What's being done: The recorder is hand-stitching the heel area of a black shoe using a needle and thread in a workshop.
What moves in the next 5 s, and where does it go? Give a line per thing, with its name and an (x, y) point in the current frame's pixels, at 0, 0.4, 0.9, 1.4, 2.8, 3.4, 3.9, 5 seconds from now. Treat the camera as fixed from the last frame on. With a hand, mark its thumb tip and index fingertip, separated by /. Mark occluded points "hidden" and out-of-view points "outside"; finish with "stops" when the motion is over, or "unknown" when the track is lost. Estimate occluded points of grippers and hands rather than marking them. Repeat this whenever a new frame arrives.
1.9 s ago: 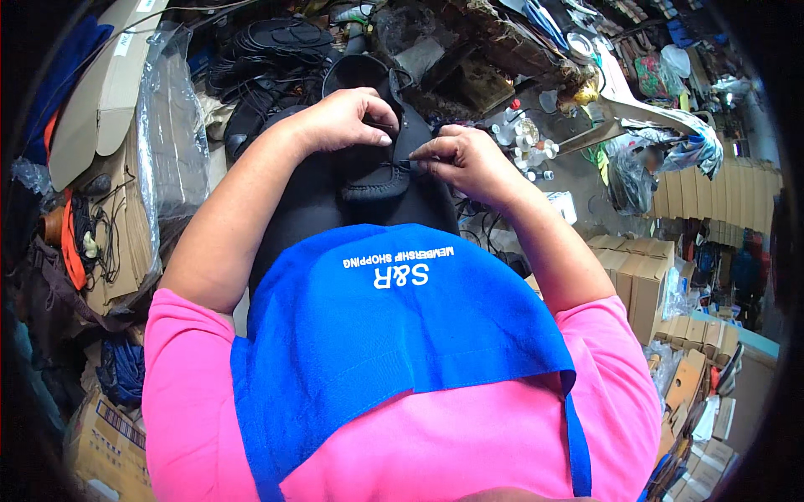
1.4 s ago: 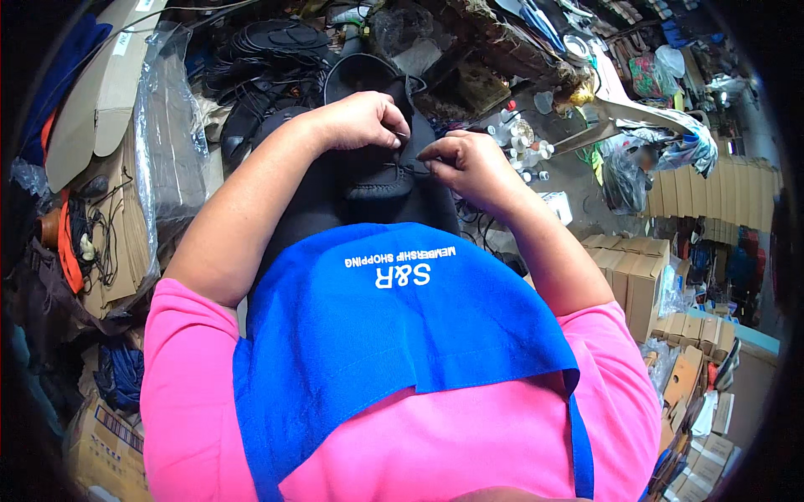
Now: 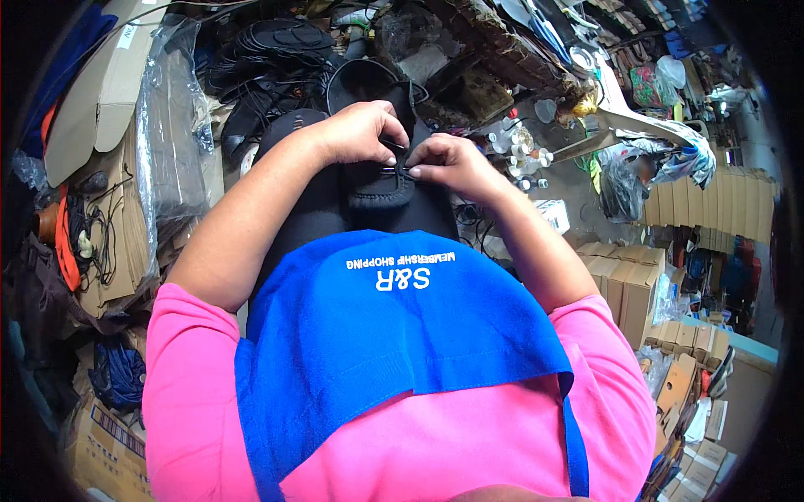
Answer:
left hand: (386, 167)/(404, 149) (335, 160)/(353, 149) (360, 170)/(372, 163) (359, 170)/(371, 164) (376, 171)/(377, 161) (385, 164)/(377, 159) (373, 161)/(365, 159) (381, 176)/(379, 165)
right hand: (417, 174)/(411, 164) (429, 187)/(410, 169) (436, 175)/(410, 166) (427, 170)/(408, 165) (415, 176)/(406, 160) (420, 178)/(406, 161) (423, 178)/(406, 162) (410, 177)/(402, 163)

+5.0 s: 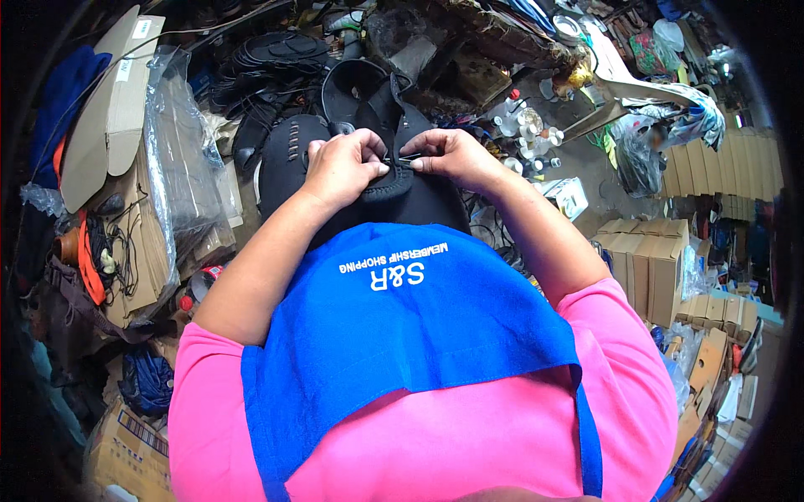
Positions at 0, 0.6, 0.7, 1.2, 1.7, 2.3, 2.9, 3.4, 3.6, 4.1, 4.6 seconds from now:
metal needle with black thread: hidden hidden hidden (413, 159) hidden hidden (427, 148) hidden hidden hidden hidden
left hand: (383, 170)/(380, 159) (390, 158)/(376, 153) (389, 157)/(377, 154) (378, 157)/(370, 155) (386, 165)/(387, 151) (367, 158)/(370, 153) (373, 154)/(373, 151) (382, 157)/(383, 151) (383, 159)/(384, 155) (381, 161)/(380, 155) (355, 177)/(365, 169)
right hand: (411, 167)/(403, 155) (409, 163)/(409, 161) (410, 163)/(409, 161) (420, 170)/(405, 161) (407, 163)/(404, 157) (415, 157)/(416, 155) (437, 176)/(435, 167) (452, 165)/(455, 163) (448, 134)/(451, 123) (436, 145)/(431, 139) (434, 165)/(428, 160)

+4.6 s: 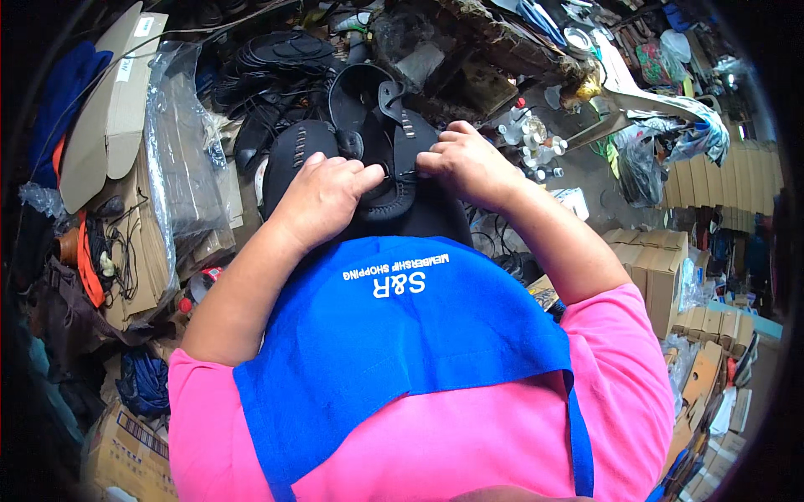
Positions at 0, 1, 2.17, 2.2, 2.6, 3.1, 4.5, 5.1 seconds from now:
metal needle with black thread: hidden (496, 89) (412, 163) (412, 163) hidden hidden hidden hidden
left hand: (357, 187)/(367, 179) (184, 149)/(205, 148) (397, 164)/(395, 151) (397, 164)/(395, 152) (397, 167)/(401, 154) (387, 175)/(405, 161) (299, 151)/(289, 165) (283, 111)/(276, 149)
right hand: (436, 176)/(430, 171) (509, 85)/(491, 84) (435, 162)/(424, 157) (434, 164)/(424, 158) (436, 168)/(425, 162) (434, 177)/(421, 171) (517, 104)/(503, 118) (437, 181)/(458, 184)

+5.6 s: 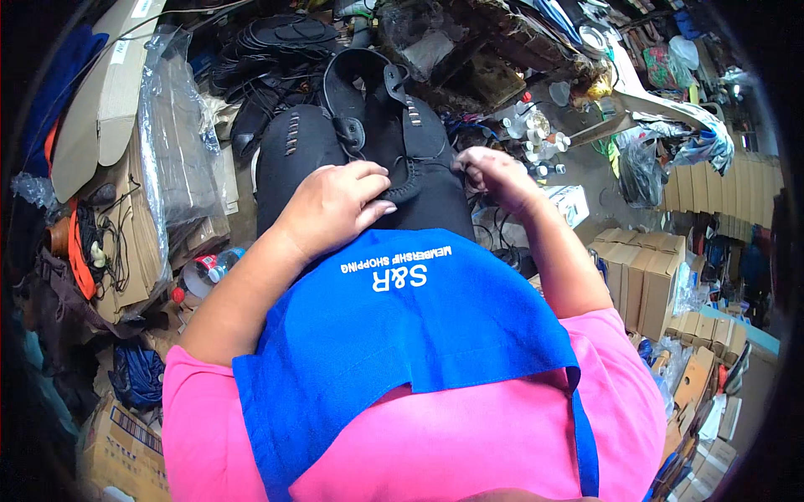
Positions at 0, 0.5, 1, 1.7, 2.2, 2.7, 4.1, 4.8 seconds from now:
metal needle with black thread: hidden hidden hidden hidden (457, 144) (425, 150) (420, 149) hidden
left hand: (385, 209)/(383, 180) (387, 216)/(386, 182) (387, 132)/(377, 102) (403, 136)/(400, 118) (400, 134)/(397, 120) (397, 135)/(404, 128) (398, 147)/(414, 127) (297, 99)/(328, 73)
right hand: (471, 148)/(456, 163) (417, 159)/(433, 143) (477, 104)/(485, 94) (423, 167)/(437, 158) (474, 170)/(480, 164) (451, 158)/(437, 145) (442, 153)/(427, 144) (436, 162)/(423, 151)

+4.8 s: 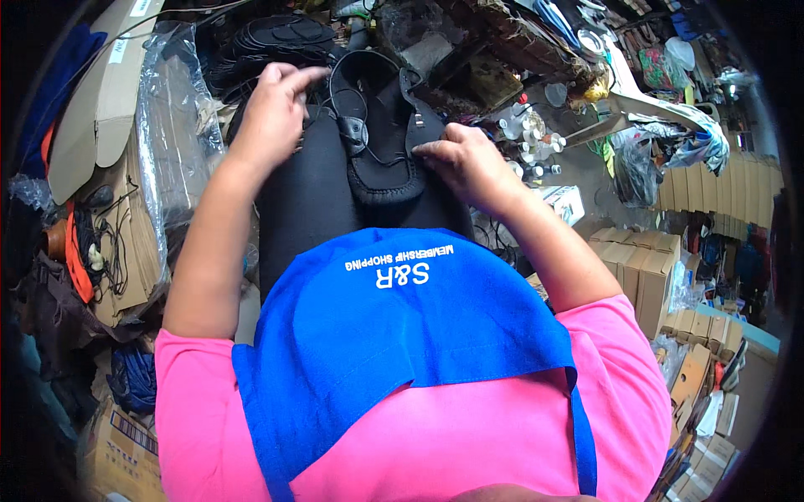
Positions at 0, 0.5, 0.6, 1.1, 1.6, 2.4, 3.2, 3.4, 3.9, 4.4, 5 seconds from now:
left hand: (294, 103)/(324, 76) (363, 161)/(371, 151) (368, 163)/(376, 156) (369, 162)/(378, 154) (377, 157)/(383, 152) (394, 162)/(386, 150) (385, 154)/(383, 144) (388, 157)/(388, 149) (382, 158)/(380, 152) (294, 179)/(297, 173) (324, 138)/(338, 148)
right hand: (433, 165)/(420, 153) (446, 169)/(418, 154) (448, 162)/(418, 152) (437, 154)/(418, 151) (436, 158)/(414, 150) (417, 158)/(412, 149) (447, 168)/(452, 162) (462, 132)/(468, 129) (435, 152)/(426, 145) (489, 149)/(494, 144) (472, 81)/(458, 94)

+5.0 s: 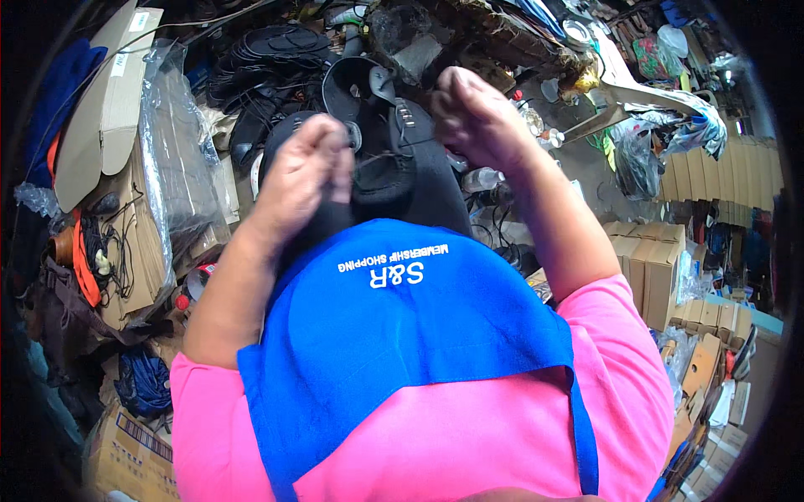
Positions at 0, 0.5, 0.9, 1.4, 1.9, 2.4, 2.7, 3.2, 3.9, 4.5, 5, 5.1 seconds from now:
left hand: (321, 136)/(335, 146) (321, 142)/(320, 118) (388, 149)/(391, 121) (396, 153)/(398, 139) (386, 156)/(403, 142) (387, 160)/(401, 147) (389, 151)/(397, 137) (367, 174)/(365, 138) (337, 238)/(332, 228) (254, 101)/(250, 137) (379, 203)/(385, 172) (379, 206)/(388, 177)
right hand: (461, 77)/(449, 91) (481, 132)/(473, 121) (434, 140)/(423, 133) (428, 147)/(417, 139) (428, 159)/(416, 149) (418, 161)/(415, 156) (424, 150)/(414, 143) (425, 157)/(438, 158) (444, 152)/(462, 155) (445, 170)/(463, 176) (491, 125)/(473, 131) (483, 121)/(473, 121)

